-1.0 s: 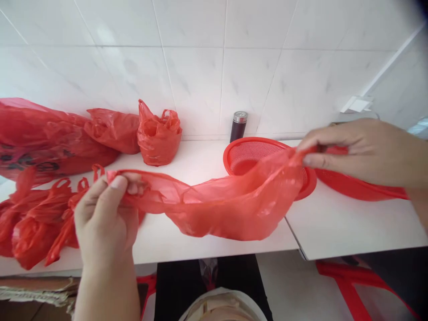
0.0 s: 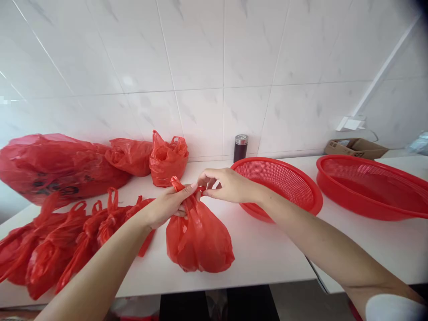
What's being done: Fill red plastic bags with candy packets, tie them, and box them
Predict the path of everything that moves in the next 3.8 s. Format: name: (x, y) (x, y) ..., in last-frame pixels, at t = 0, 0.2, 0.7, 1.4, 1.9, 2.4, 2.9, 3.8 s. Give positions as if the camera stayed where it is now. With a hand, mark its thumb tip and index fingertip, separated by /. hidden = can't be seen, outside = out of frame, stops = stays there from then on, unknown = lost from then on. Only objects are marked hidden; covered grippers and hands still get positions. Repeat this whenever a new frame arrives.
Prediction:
red plastic bag of candy: (199, 236) (196, 233) (201, 231) (193, 223) (197, 219) (198, 215) (197, 221) (200, 228)
left hand: (197, 185)/(198, 200) (195, 187)/(196, 200) (179, 208)/(192, 203) (172, 216)/(175, 222) (183, 205)/(184, 209) (184, 206)/(183, 209) (176, 228)/(169, 240) (198, 217)/(200, 217)
right hand: (205, 192)/(198, 187) (205, 200)/(204, 200) (195, 196)/(186, 200) (211, 189)/(208, 195) (212, 194)/(212, 198) (211, 196)/(214, 199) (215, 192)/(216, 195) (218, 188)/(217, 193)

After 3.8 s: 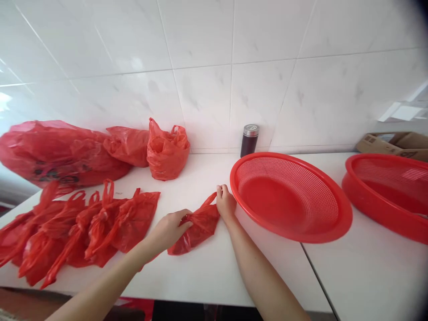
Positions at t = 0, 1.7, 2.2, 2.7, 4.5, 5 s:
red plastic bag of candy: (196, 228) hidden outside outside stops
right hand: (219, 186)/(218, 191) outside/(75, 312) outside outside unknown

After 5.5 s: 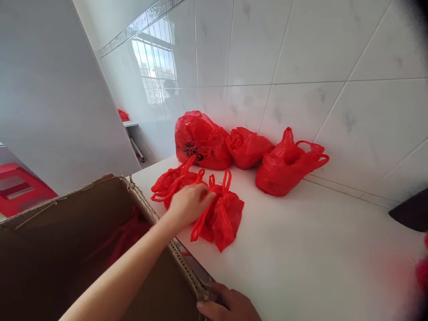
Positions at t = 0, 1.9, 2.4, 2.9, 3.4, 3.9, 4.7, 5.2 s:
small tied red bag: (226, 217) hidden hidden (130, 241) hidden hidden hidden hidden
small tied red bag: (206, 221) (206, 221) (206, 221) (206, 221) (212, 208) (177, 212) (122, 268) (144, 257)

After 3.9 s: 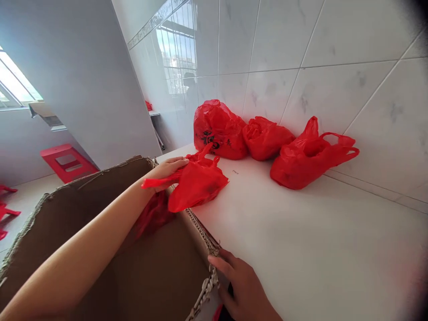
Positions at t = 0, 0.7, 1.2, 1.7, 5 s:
small tied red bag: (194, 185) (148, 229) (163, 225) (162, 221) hidden
left hand: (190, 157)/(189, 166) (144, 212)/(151, 220) (170, 228)/(169, 226) (172, 201)/(170, 199) unknown
right hand: (227, 289)/(209, 259) (224, 282)/(209, 259) stops

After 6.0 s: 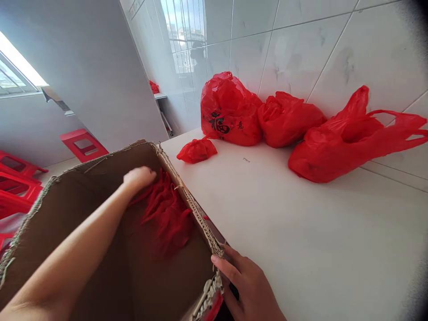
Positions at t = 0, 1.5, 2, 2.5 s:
small tied red bag: (197, 151) (186, 249) (185, 260) (185, 260)
left hand: (162, 169)/(159, 167) (187, 241)/(186, 239) (174, 210)/(172, 207) (178, 218)/(176, 212)

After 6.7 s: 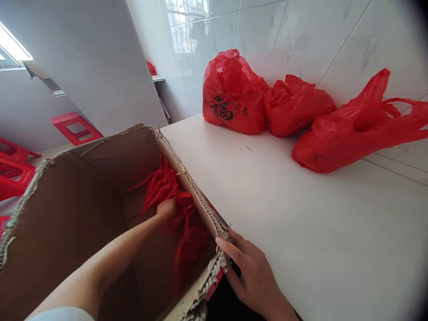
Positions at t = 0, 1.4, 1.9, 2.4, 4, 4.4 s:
red bag of spare bags with loop handles: (346, 134) (346, 134) (346, 134) (363, 142) outside outside

